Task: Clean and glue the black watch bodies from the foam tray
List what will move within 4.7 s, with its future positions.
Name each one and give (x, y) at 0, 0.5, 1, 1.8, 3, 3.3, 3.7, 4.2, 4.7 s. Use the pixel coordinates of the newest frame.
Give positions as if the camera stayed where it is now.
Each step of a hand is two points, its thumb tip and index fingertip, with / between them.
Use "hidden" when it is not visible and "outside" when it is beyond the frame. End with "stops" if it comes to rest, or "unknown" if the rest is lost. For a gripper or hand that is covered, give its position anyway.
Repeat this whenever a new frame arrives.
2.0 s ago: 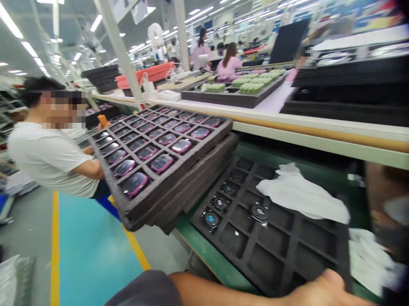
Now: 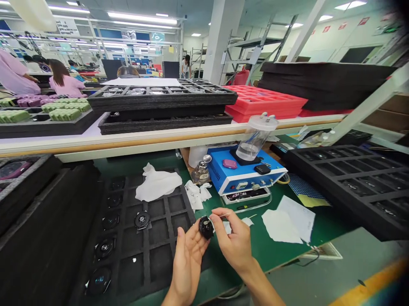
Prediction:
clear tube with metal nozzle: (256, 207) (257, 206) (257, 206) (258, 205) (258, 206) (258, 208) (258, 207) (259, 207) (287, 225)
left hand: (182, 225)/(204, 218) (183, 223)/(205, 217) (182, 223)/(205, 217) (183, 223)/(205, 217) (183, 222)/(208, 218) (184, 223)/(209, 218) (184, 222)/(209, 218) (195, 224)/(208, 219) (213, 233)/(210, 225)
right hand: (215, 215)/(212, 215) (215, 215)/(212, 213) (215, 215)/(212, 213) (215, 215)/(213, 213) (217, 216)/(214, 215) (217, 217)/(215, 215) (217, 216)/(214, 214) (217, 216)/(215, 214) (243, 220)/(242, 219)

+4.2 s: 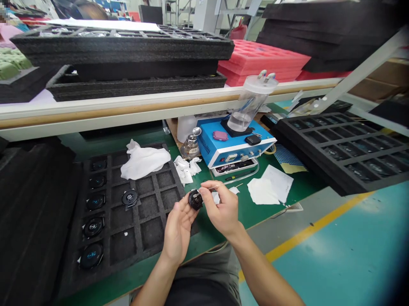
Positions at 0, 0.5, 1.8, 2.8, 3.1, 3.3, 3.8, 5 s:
clear tube with metal nozzle: (245, 177) (272, 191) (274, 198) (274, 198) (273, 198) (273, 198) (273, 198) (269, 198)
left hand: (181, 199)/(195, 192) (200, 205)/(197, 198) (193, 205)/(195, 200) (177, 197)/(191, 196) (172, 195)/(191, 194) (171, 195)/(191, 195) (167, 194)/(191, 192) (164, 196)/(191, 193)
right hand: (204, 189)/(201, 187) (229, 190)/(228, 189) stops

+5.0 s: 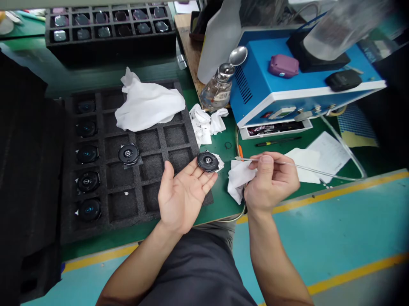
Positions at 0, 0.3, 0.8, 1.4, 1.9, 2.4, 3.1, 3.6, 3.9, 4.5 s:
round black watch body: (208, 162) (209, 163) (208, 180) (204, 188) (197, 187) (192, 184) (165, 185) (176, 141) (172, 139) (180, 144)
clear tube with metal nozzle: (345, 178) (344, 177) (352, 185) (352, 189) (349, 189) (344, 189) (331, 216) (304, 191) (290, 187) (308, 202)
left hand: (166, 157)/(206, 156) (169, 155)/(210, 156) (155, 161)/(213, 166) (144, 168)/(208, 172) (145, 166)/(203, 172) (201, 189)/(196, 176) (171, 188)/(171, 175) (180, 144)/(181, 137) (178, 134)/(166, 114) (169, 155)/(161, 131)
right hand: (266, 155)/(263, 156) (265, 155)/(263, 157) (265, 160)/(263, 161) (265, 162)/(263, 163) (264, 162)/(262, 164) (261, 162)/(260, 164) (268, 200)/(264, 196) (259, 224)/(243, 219) (263, 219)/(251, 225) (308, 180)/(294, 180)

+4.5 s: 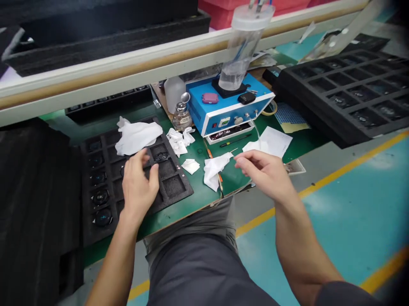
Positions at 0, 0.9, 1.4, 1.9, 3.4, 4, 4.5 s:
round black watch body: (129, 175) (129, 175) hidden hidden (126, 172) (128, 168) (130, 160)
clear tube with metal nozzle: (251, 177) (257, 171) (258, 171) (242, 183) stops
left hand: (156, 164)/(149, 151) (166, 158)/(163, 145) (166, 162)/(166, 146) (170, 161)/(167, 142) (126, 171)/(122, 169) (134, 166)/(126, 168) (134, 157)/(130, 160)
right hand: (239, 161)/(237, 164) (273, 123)/(269, 124) (274, 92)/(253, 121) (245, 115)/(242, 132) (236, 128)/(240, 123) (236, 120)/(239, 118) (235, 123)/(239, 117)

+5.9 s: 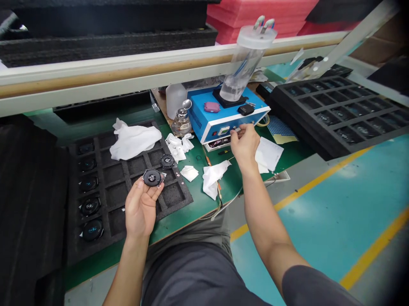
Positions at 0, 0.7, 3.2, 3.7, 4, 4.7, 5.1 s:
round black watch body: (152, 178) (155, 177) hidden (163, 191) (159, 197) (153, 183) (150, 181)
right hand: (233, 132)/(238, 128) (209, 226)/(212, 223) unknown

